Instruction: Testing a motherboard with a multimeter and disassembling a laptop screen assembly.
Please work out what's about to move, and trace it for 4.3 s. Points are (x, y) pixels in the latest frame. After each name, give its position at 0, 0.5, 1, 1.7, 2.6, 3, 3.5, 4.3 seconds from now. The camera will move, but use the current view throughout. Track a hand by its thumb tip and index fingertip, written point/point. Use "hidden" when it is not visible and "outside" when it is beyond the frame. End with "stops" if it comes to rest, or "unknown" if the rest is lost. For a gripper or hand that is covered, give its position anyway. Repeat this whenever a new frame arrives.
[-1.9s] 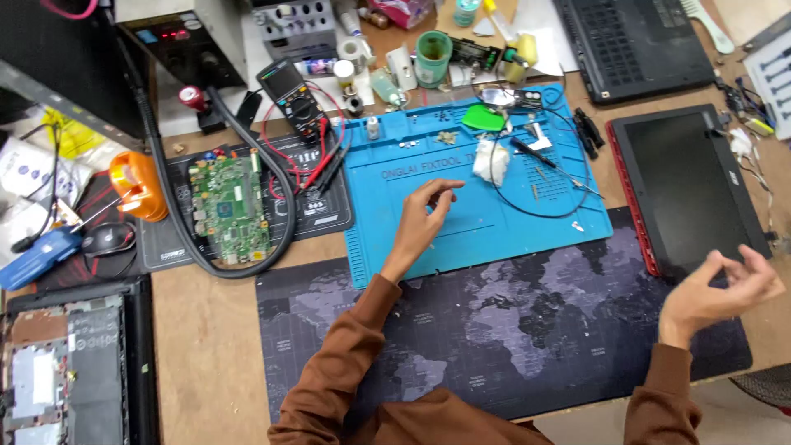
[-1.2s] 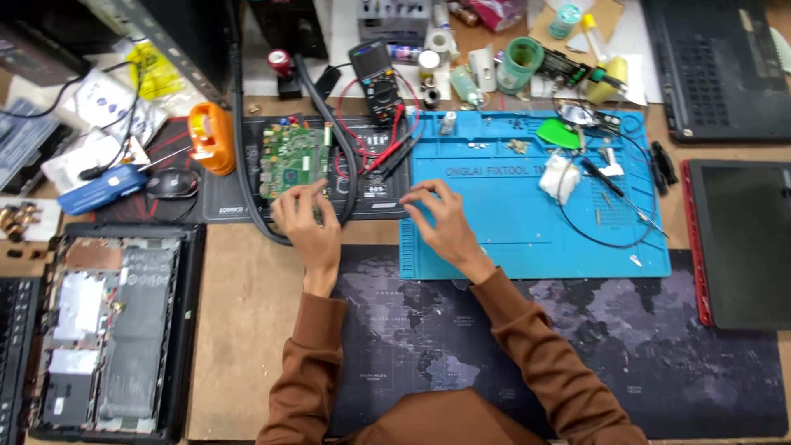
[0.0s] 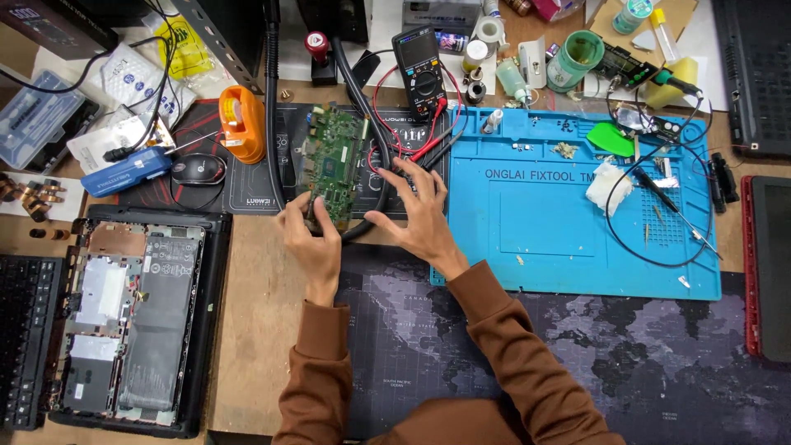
green motherboard: (332, 167) (407, 173) (408, 172) (412, 172) (534, 212) (520, 211) (504, 214) (510, 213)
red multimeter probe with lead: (426, 148) (426, 148) (426, 148) (426, 148) (426, 148) (426, 148) (426, 148) (458, 112)
left hand: (314, 200)/(312, 194) (382, 218)/(400, 209) (355, 225)/(351, 204) (354, 224)/(361, 197) (474, 222)/(475, 216) (465, 216)/(452, 196) (460, 208)/(454, 194) (453, 139)/(454, 124)
right hand: (365, 216)/(379, 173) (434, 178)/(426, 184) (435, 187)/(438, 192) (462, 181)/(438, 173) (576, 229)/(564, 230) (555, 216)/(584, 190) (552, 217)/(574, 192) (548, 216)/(542, 210)

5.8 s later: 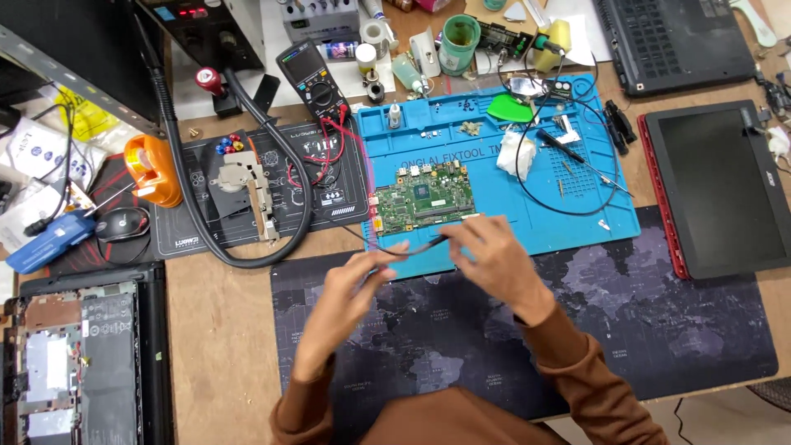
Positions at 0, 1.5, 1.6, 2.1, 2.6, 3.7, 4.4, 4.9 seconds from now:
red multimeter probe with lead: (372, 260) (450, 158) stops
black multimeter probe with lead: (444, 237) (493, 175) stops
left hand: (398, 275)/(410, 261) (458, 170)/(461, 167) (458, 167)/(460, 165) (456, 171)/(459, 171) (457, 173)/(457, 174) (458, 173)/(459, 173) (463, 173)/(462, 175) (465, 173)/(464, 175)
right hand: (451, 241)/(441, 234) (483, 166)/(480, 174) stops

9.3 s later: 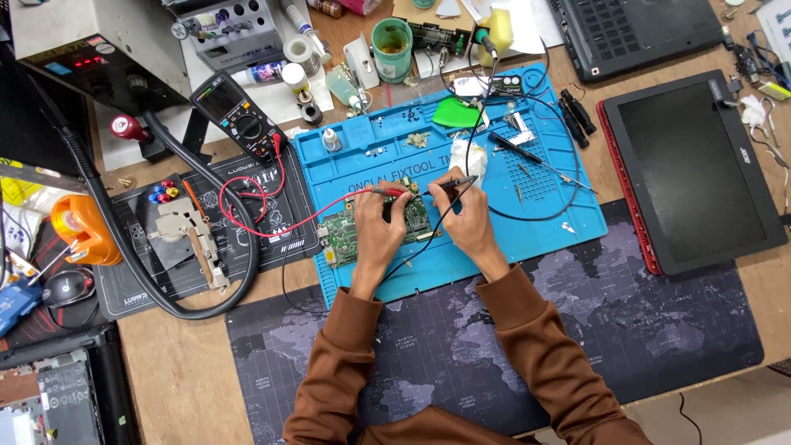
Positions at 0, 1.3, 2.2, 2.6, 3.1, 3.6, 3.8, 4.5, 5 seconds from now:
red multimeter probe with lead: (388, 192) (262, 232) (318, 206) (314, 208) (314, 210) (314, 212) (313, 211) (305, 207) (305, 208)
black multimeter probe with lead: (451, 183) (352, 250) (385, 227) (383, 225) (384, 226) (382, 226) (381, 227) (376, 226) (375, 227)
left hand: (410, 193)/(409, 195) (274, 228)/(280, 224) (339, 210)/(337, 212) (334, 210)/(334, 215) (332, 210)/(334, 216) (335, 212)/(335, 217) (332, 212)/(334, 217) (323, 206)/(324, 211) (323, 207)/(326, 211)
right hand: (433, 182)/(430, 191) (328, 242)/(327, 230) (369, 215)/(373, 222) (363, 215)/(369, 223) (360, 216)/(366, 225) (359, 218)/(365, 225) (358, 219)/(364, 225) (353, 219)/(355, 220) (348, 221)/(348, 219)

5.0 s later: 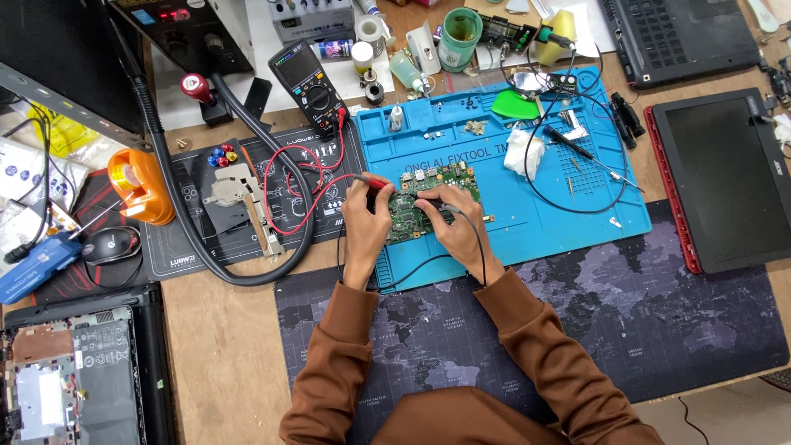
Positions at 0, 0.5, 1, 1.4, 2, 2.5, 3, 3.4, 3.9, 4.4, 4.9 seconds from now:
green motherboard: (426, 203) (426, 203) (432, 202) (402, 202) (389, 197) (413, 207) (405, 195) stops
red multimeter probe with lead: (371, 182) (350, 177) (315, 179) (316, 179) (319, 178) (330, 181) (367, 197) (405, 215) (414, 220) stops
black multimeter probe with lead: (442, 204) (434, 225) (386, 204) (382, 167) (442, 158) (494, 197) (494, 189) (486, 204) (479, 210) stops
left hand: (389, 182)/(390, 187) (362, 174)/(368, 176) (327, 173)/(329, 172) (329, 171)/(329, 170) (325, 174)/(325, 171) (343, 173)/(343, 171) (383, 189)/(385, 183) (416, 211)/(422, 206) (425, 213)/(430, 212) stops
right hand: (418, 196)/(415, 194) (415, 214)/(406, 206) (381, 245)/(383, 218) (380, 239)/(394, 209) (411, 223)/(447, 184) (467, 222)/(489, 205) (484, 186)/(486, 168) (467, 201)/(464, 203) (463, 206)/(461, 208) stops

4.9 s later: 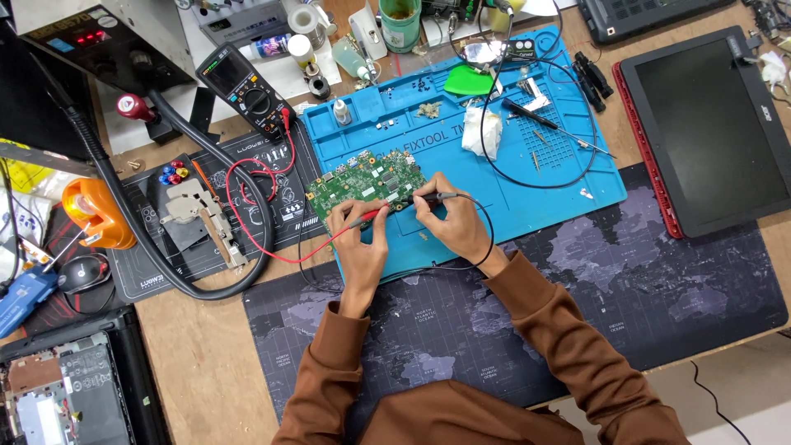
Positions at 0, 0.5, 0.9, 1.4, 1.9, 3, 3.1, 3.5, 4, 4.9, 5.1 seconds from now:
red multimeter probe with lead: (367, 216) (366, 215) (367, 215) (357, 214) (358, 224) (319, 216) (339, 182) (342, 164) (275, 129) (280, 111) (267, 128)
black multimeter probe with lead: (435, 197) (432, 203) (433, 203) (438, 198) (403, 219) (336, 213) (352, 181) (334, 156) (284, 128) (289, 115) (279, 133)
left hand: (381, 207)/(386, 207) (378, 206)/(382, 210) (379, 206)/(383, 210) (370, 205)/(376, 204) (375, 222)/(376, 202) (282, 268)/(292, 263) (273, 259)/(285, 256) (200, 219)/(217, 207) (163, 148)/(157, 106) (208, 112)/(193, 90) (214, 146)/(207, 123)
right hand: (419, 193)/(417, 197) (414, 202)/(415, 206) (412, 204)/(414, 207) (420, 194)/(417, 197) (395, 224)/(393, 215) (328, 228)/(318, 223) (344, 202)/(326, 185) (347, 182)/(328, 169) (281, 149)/(250, 110) (258, 123)/(271, 82) (272, 144)/(266, 110)

